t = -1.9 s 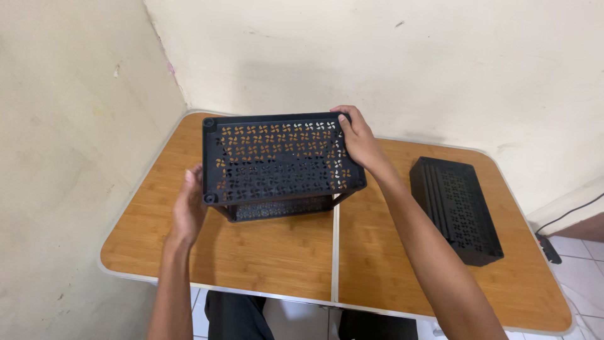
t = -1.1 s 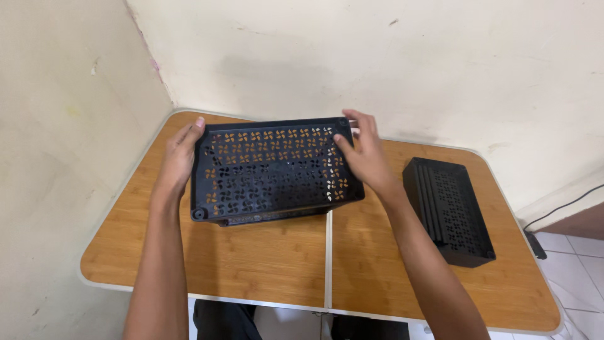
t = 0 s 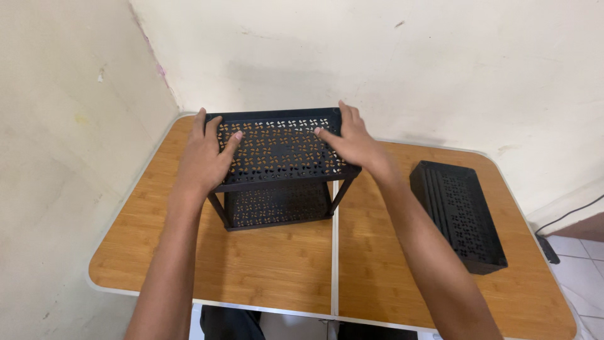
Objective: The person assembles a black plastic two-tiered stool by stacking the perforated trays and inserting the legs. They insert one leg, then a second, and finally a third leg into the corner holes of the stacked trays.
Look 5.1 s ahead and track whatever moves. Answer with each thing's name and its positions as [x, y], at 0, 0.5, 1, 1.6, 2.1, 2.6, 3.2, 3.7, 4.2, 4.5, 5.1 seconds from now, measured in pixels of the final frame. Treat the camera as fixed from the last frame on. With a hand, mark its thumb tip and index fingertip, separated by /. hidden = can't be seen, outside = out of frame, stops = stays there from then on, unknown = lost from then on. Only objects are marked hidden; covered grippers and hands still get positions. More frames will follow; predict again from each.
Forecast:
black two-tier perforated plastic rack: [279, 168] [277, 166] [269, 184] [274, 199] [271, 171] [277, 168] stops
left hand: [239, 133]/[215, 116] [238, 143]/[215, 118] [186, 131]/[214, 143] [190, 150]/[213, 155] [205, 114]/[207, 122] [242, 134]/[221, 117] [238, 138]/[222, 126] [236, 138]/[222, 127] [235, 138]/[222, 130] [233, 136]/[221, 132] [212, 104]/[208, 92]
right hand: [316, 130]/[343, 99] [328, 106]/[321, 111] [338, 124]/[317, 136] [346, 135]/[332, 143] [318, 149]/[343, 116] [315, 135]/[336, 109] [318, 132]/[336, 109] [317, 131]/[334, 110] [317, 131]/[333, 110] [319, 129]/[332, 111] [322, 127]/[333, 111]

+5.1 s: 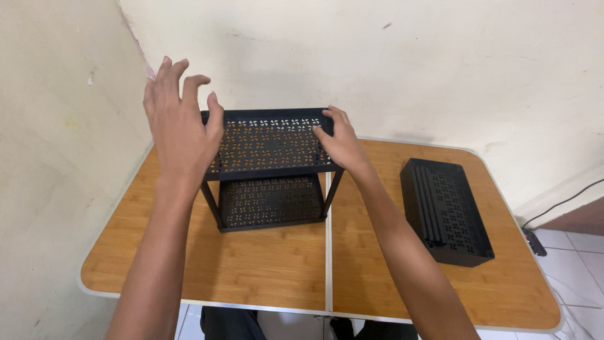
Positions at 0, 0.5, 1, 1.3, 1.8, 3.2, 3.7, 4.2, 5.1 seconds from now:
black two-tier perforated plastic rack: [272, 167] [268, 163] [266, 163] [264, 164] [267, 165] [271, 181] [273, 178] [270, 174] [271, 165]
left hand: [208, 102]/[204, 91] [193, 149]/[176, 148] [197, 159]/[207, 181] [193, 160]/[210, 177] [190, 160]/[203, 184] [188, 121]/[202, 123] [210, 124]/[213, 140] [210, 120]/[208, 131] [222, 136]/[201, 109]
right hand: [315, 127]/[326, 111] [317, 125]/[324, 111] [333, 128]/[347, 113] [340, 150]/[328, 155] [347, 153]/[338, 174] [336, 125]/[317, 124] [340, 127]/[327, 122] [336, 122]/[337, 117] [310, 131]/[331, 107]

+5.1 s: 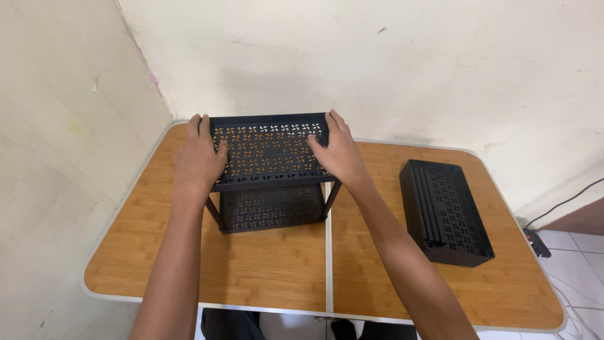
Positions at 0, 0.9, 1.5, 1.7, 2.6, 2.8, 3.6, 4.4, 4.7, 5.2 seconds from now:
left hand: [222, 143]/[201, 117] [228, 137]/[207, 115] [197, 138]/[180, 128] [181, 147]/[163, 141] [193, 167]/[204, 188] [195, 168]/[202, 189] [196, 184]/[208, 202] [189, 132]/[207, 145] [192, 133]/[206, 144] [191, 120]/[192, 131]
right hand: [310, 137]/[331, 113] [312, 131]/[327, 114] [331, 151]/[327, 148] [331, 150]/[327, 166] [344, 156]/[337, 177] [343, 157]/[340, 181] [326, 101]/[319, 100] [339, 126]/[321, 124] [338, 125]/[328, 125] [311, 145]/[330, 110]

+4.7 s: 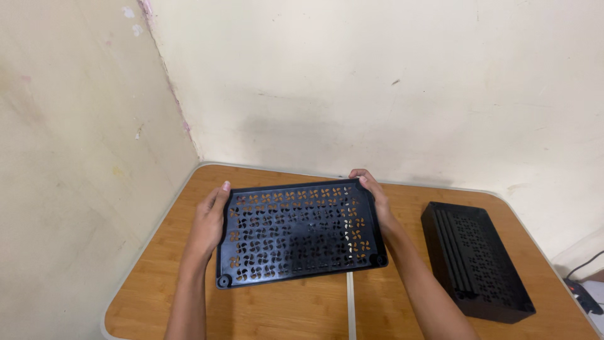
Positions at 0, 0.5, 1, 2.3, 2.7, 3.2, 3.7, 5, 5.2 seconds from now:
black two-tier perforated plastic rack: [300, 232] [291, 224] [294, 237] [298, 222] [294, 217] [290, 218] [294, 226] stops
left hand: [226, 186]/[236, 194] [227, 174]/[226, 183] [249, 166]/[243, 180] [257, 203]/[240, 173] [257, 188]/[246, 162] [255, 188]/[244, 180] [284, 185]/[283, 182] [431, 245]/[425, 232] [428, 242]/[422, 229]
right hand: [361, 176]/[351, 175] [337, 197]/[355, 164] [350, 187]/[352, 175] [333, 198]/[349, 162] [333, 196]/[351, 174] [330, 187]/[340, 174] [374, 190]/[371, 175] [454, 251]/[462, 248] [460, 246]/[464, 248]

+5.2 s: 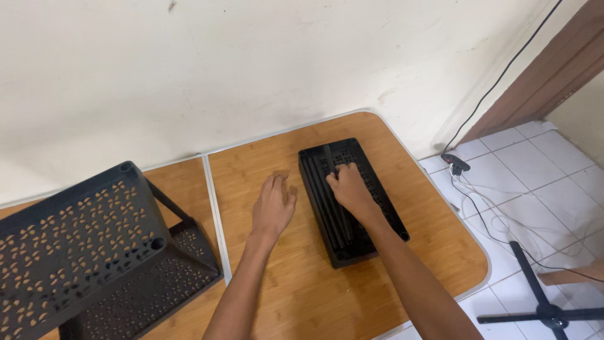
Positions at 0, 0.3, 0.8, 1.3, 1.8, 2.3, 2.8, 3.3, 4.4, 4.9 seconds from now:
black two-tier perforated plastic rack: [99, 260] [99, 260] [99, 260] [99, 260] [99, 246] [106, 255] [110, 250] [102, 250] stops
black plastic tube leg: [337, 191] [313, 177] [153, 144] outside outside outside outside outside outside outside
left hand: [292, 189]/[284, 175] [277, 174]/[270, 158] [144, 205]/[156, 175] outside outside outside outside outside outside outside
right hand: [331, 175]/[338, 172] [306, 153]/[309, 148] [153, 120]/[161, 104] outside outside outside [65, 189]/[62, 177] [53, 215]/[60, 174] [48, 199]/[67, 176] [56, 174]/[65, 178]

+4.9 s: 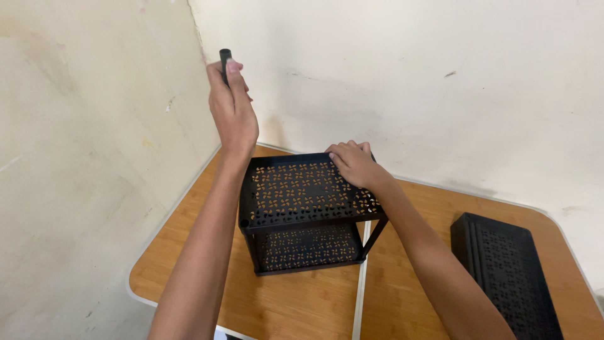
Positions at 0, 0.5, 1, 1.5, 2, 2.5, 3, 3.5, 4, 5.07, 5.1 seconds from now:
left hand: [232, 65]/[243, 77] [223, 47]/[236, 88] [226, 51]/[234, 84] [223, 45]/[226, 79] [245, 75]/[246, 108] [239, 84]/[248, 108] [246, 93]/[235, 116] [239, 97]/[241, 127] [245, 107]/[240, 132] stops
right hand: [333, 154]/[327, 158] [334, 159]/[331, 161] [333, 161]/[331, 162] [333, 161]/[332, 161] [333, 164]/[333, 160] [331, 164]/[331, 158] [330, 166]/[330, 159] [340, 170]/[336, 152] [336, 177]/[337, 147] stops

